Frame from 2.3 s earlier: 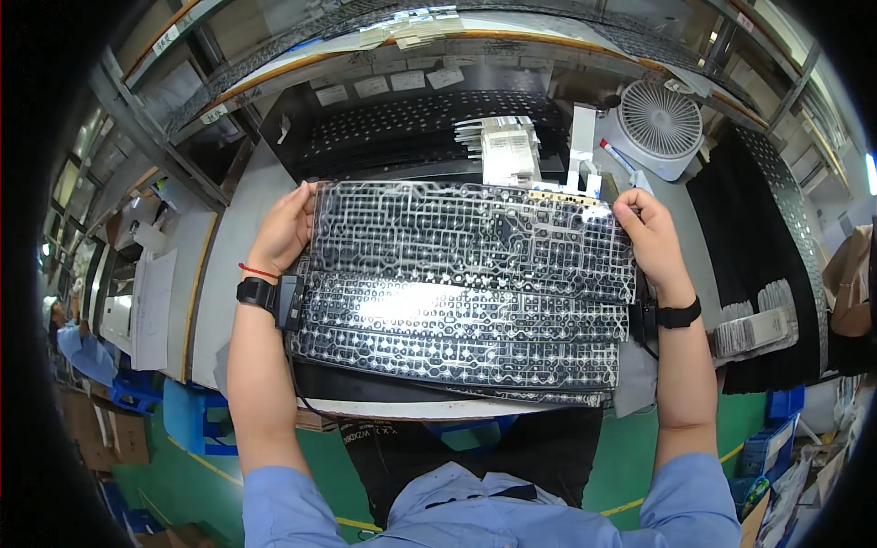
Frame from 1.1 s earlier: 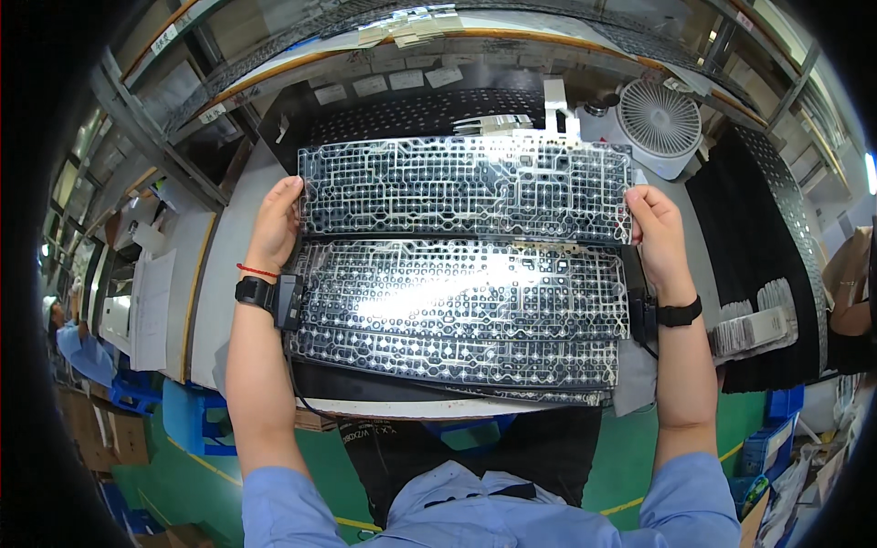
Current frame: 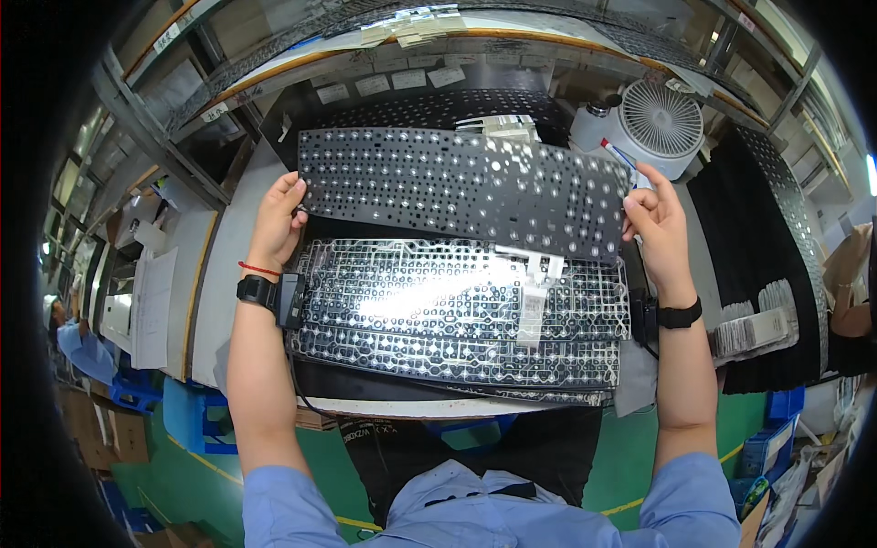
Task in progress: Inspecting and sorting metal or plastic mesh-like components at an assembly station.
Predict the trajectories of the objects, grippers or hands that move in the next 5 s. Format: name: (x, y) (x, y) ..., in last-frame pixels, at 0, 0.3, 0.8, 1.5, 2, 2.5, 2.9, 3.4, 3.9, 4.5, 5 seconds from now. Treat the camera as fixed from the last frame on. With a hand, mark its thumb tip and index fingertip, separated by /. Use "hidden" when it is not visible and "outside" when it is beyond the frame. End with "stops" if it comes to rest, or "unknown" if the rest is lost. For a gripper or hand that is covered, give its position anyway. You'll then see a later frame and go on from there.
keyboard membrane circuit sheet: (466, 185) (422, 111) (422, 111) (422, 111) (422, 111) (422, 111) (422, 111) hidden hidden hidden hidden
keyboard membrane circuit sheet: (462, 290) (462, 290) (472, 261) (468, 203) (466, 180) (466, 194) (464, 191) (425, 111) stops
keyboard membrane circuit sheet: (455, 363) (455, 363) (455, 363) (455, 363) (455, 363) (455, 363) (455, 363) (455, 363) (461, 328) (472, 266) (464, 256)
left hand: (302, 182)/(310, 178) (282, 176)/(289, 166) (306, 184)/(326, 182) (304, 182)/(314, 188) (283, 178)/(294, 187) (306, 185)/(314, 183) (306, 184)/(313, 184) (284, 177)/(298, 169) (290, 178)/(305, 173) (318, 199)/(337, 196) (321, 206)/(328, 188)
right hand: (627, 201)/(632, 169) (616, 205)/(614, 195) (601, 226)/(605, 231) (622, 197)/(617, 211) (641, 189)/(629, 199) (624, 202)/(632, 166) (624, 203)/(631, 170) (582, 265)/(603, 266) (592, 312)/(597, 282) (604, 230)/(605, 232) (583, 249)/(593, 196)

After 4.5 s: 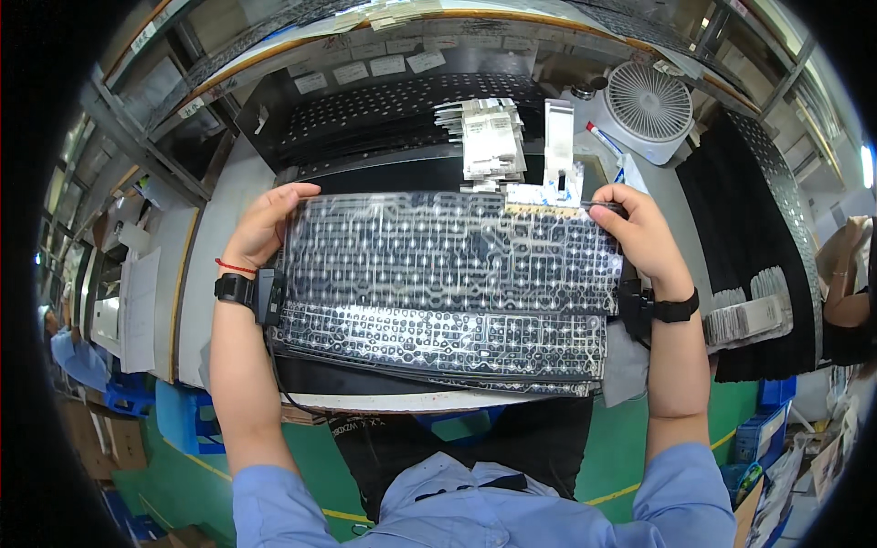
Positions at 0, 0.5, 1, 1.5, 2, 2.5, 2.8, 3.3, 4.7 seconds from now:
keyboard membrane circuit sheet: (452, 253) (443, 244) (433, 241) (438, 241) (446, 240) (450, 245) (451, 245) (449, 244) (445, 172)
left hand: (296, 189)/(316, 186) (299, 197)/(306, 178) (280, 187)/(285, 165) (286, 186)/(291, 166) (295, 188)/(301, 171) (301, 186)/(305, 193) (297, 183)/(302, 190) (297, 181)/(306, 190) (279, 168)/(294, 172)
right hand: (591, 214)/(592, 216) (569, 234)/(579, 180) (559, 221)/(575, 176) (563, 214)/(575, 218) (580, 194)/(579, 213) (582, 197)/(584, 204) (564, 216)/(576, 222) (604, 181)/(596, 199) (615, 174)/(606, 184)

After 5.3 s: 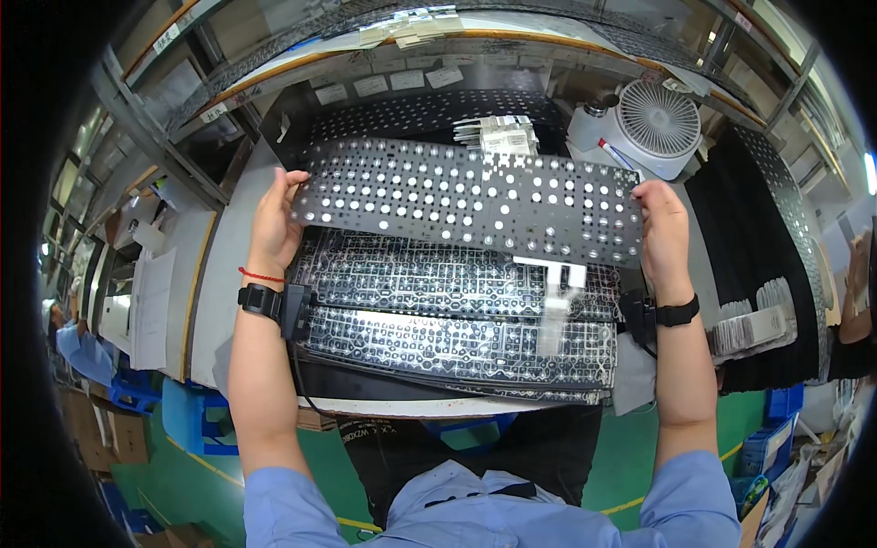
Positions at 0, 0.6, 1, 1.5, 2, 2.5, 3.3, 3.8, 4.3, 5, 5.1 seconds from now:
keyboard membrane circuit sheet: (469, 196) (447, 137) (418, 111) (418, 111) (418, 111) (418, 111) (418, 111) (418, 111) hidden hidden hidden
keyboard membrane circuit sheet: (458, 279) (458, 279) (461, 266) (464, 243) (461, 249) (453, 204) (458, 241) (470, 195) (421, 109) stops
keyboard membrane circuit sheet: hidden hidden hidden (459, 302) (459, 302) (459, 302) (459, 302) (459, 302) (459, 302) (461, 275) (464, 263)
left hand: (289, 172)/(306, 170) (289, 179)/(299, 171) (289, 179)/(300, 170) (326, 201)/(336, 190) (316, 185)/(330, 192) (295, 175)/(313, 178) (271, 170)/(303, 179) (307, 180)/(324, 186) (277, 173)/(290, 168) (298, 179)/(316, 178) (304, 180)/(321, 181)
right hand: (646, 186)/(635, 185) (630, 191)/(626, 176) (591, 231)/(588, 219) (601, 216)/(597, 221) (616, 202)/(609, 204) (609, 203)/(601, 205) (603, 219)/(601, 187) (621, 201)/(624, 169) (620, 199)/(616, 180) (596, 223)/(595, 229) (602, 215)/(600, 222)

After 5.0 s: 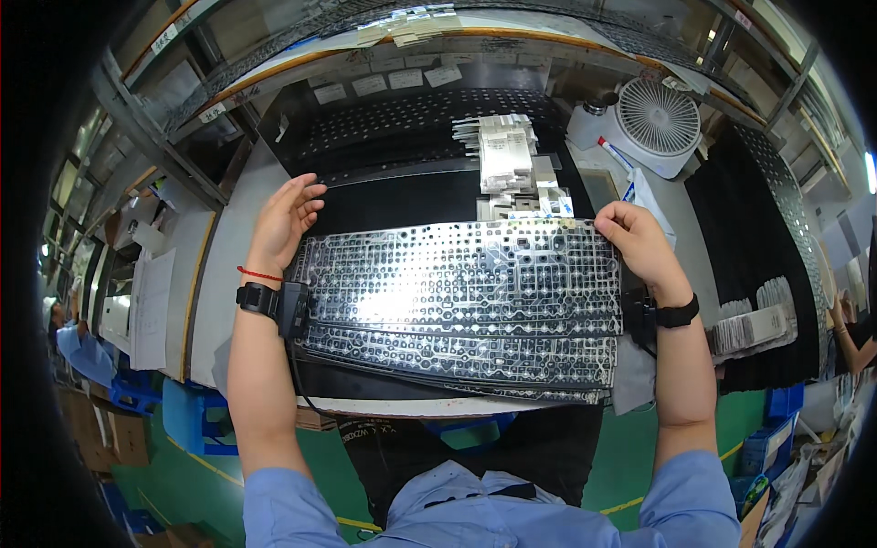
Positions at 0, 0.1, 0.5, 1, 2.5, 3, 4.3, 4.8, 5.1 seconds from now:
keyboard membrane circuit sheet: (460, 274) (464, 262) (461, 216) (464, 213) (467, 214) (468, 212) (462, 205) (467, 207) (456, 206)
left hand: (298, 178)/(316, 177) (304, 179)/(321, 180) (316, 184)/(328, 186) (315, 179)/(329, 179) (314, 178)/(328, 178) (314, 179)/(328, 179) (309, 177)/(323, 180) stops
right hand: (597, 222)/(595, 228) (603, 214)/(601, 221) (595, 218)/(596, 207) (580, 234)/(592, 215) (595, 208)/(592, 207) (613, 198)/(606, 200) (603, 198)/(596, 198) (616, 195)/(609, 199) (644, 206)/(632, 213)

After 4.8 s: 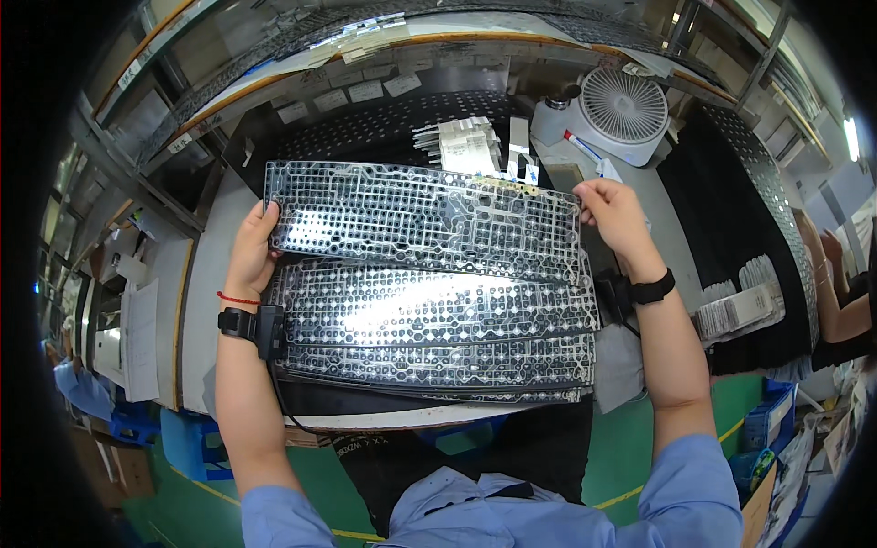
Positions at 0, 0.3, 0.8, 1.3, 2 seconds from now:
keyboard membrane circuit sheet: (425, 216) (422, 214) (417, 211) (426, 192) (427, 200)
right hand: (582, 189)/(576, 193) (605, 198)/(593, 206) (541, 304)/(517, 259) (581, 180)/(564, 180) (585, 180)/(572, 187)

